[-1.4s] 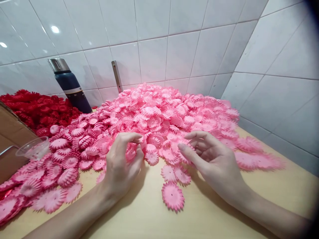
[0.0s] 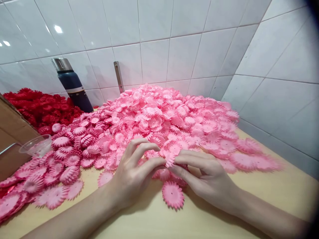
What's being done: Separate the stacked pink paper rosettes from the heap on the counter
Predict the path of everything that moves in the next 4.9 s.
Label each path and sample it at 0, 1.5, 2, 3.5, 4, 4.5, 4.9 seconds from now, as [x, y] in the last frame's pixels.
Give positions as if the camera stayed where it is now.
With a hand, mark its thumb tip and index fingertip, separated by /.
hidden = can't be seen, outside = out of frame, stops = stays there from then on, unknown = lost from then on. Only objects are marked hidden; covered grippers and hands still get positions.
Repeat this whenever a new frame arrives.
pink paper rosette stack: hidden [179, 140] [168, 156] [166, 159] [167, 161] [166, 159] [167, 157]
left hand: [158, 164]/[166, 164] [155, 159]/[163, 152] [163, 168]/[168, 161] [162, 165]/[165, 165] [162, 165]/[165, 164] [160, 166]/[167, 164] [158, 163]/[163, 163]
right hand: [171, 167]/[169, 172] [178, 145]/[184, 146] [176, 164]/[169, 157] [176, 165]/[168, 159] [173, 169]/[168, 159] [175, 167]/[170, 160] [178, 163]/[173, 157]

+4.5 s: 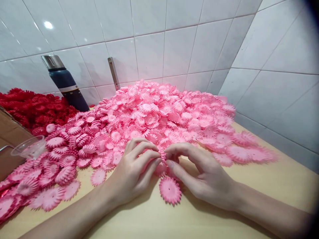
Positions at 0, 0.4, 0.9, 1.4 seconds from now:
left hand: [156, 163]/[163, 161] [154, 160]/[160, 159] [146, 150]/[148, 155] [143, 143]/[139, 136]
right hand: [171, 163]/[166, 156] [174, 159]/[169, 153] [178, 149]/[183, 147] [181, 144]/[186, 140]

